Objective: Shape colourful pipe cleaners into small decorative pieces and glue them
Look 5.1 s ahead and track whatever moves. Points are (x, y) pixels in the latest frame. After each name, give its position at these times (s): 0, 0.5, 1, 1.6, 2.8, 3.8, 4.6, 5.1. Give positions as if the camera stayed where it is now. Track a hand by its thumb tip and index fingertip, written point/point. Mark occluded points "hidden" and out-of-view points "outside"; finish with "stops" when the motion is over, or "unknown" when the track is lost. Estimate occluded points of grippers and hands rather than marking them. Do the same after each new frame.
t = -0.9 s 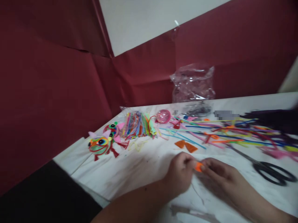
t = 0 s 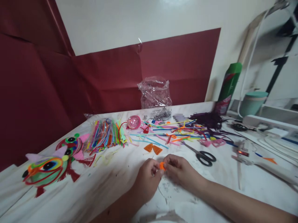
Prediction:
small orange pipe cleaner piece: (162, 166) (174, 119) hidden hidden hidden hidden hidden hidden
left hand: (159, 169)/(161, 170) (166, 190)/(168, 185) (164, 184)/(167, 185) (139, 158)/(142, 160) (110, 139)/(109, 138) unknown
right hand: (163, 166)/(165, 171) (173, 118)/(174, 117) (188, 95)/(186, 99) (175, 172)/(171, 172) (174, 176)/(173, 178) (174, 176)/(176, 181) (175, 176)/(176, 181) (176, 174)/(179, 182)

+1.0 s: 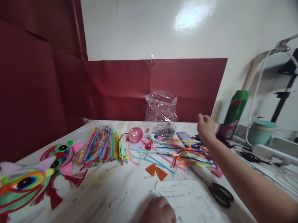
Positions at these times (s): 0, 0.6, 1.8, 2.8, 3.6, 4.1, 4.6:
left hand: outside (144, 185)/(146, 189) (109, 152)/(107, 150) unknown
right hand: (200, 115)/(197, 119) (190, 214)/(183, 211) (189, 220)/(187, 222) (190, 220)/outside (192, 221)/outside (192, 218)/outside (192, 217)/outside

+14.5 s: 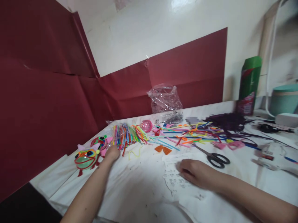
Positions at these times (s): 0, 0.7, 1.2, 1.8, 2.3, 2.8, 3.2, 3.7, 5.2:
long pink pipe cleaner: hidden (134, 162) (144, 180) (190, 134) (161, 162) (176, 182) (150, 183) (170, 157) (173, 164)
left hand: (121, 149)/(118, 149) (159, 193)/(156, 201) (133, 146)/(129, 144) (127, 134)/(130, 133) (164, 162)/(167, 166) (130, 162)/(131, 164) (169, 160)/(169, 159) (167, 161)/(166, 165) (166, 164)/(168, 170)
right hand: (182, 173)/(184, 178) (174, 189)/(161, 169) (165, 210)/(158, 213) (196, 140)/(186, 140) (177, 153)/(175, 157) (181, 148)/(180, 150) (175, 153)/(175, 158) (182, 145)/(178, 149) (176, 163)/(177, 169)

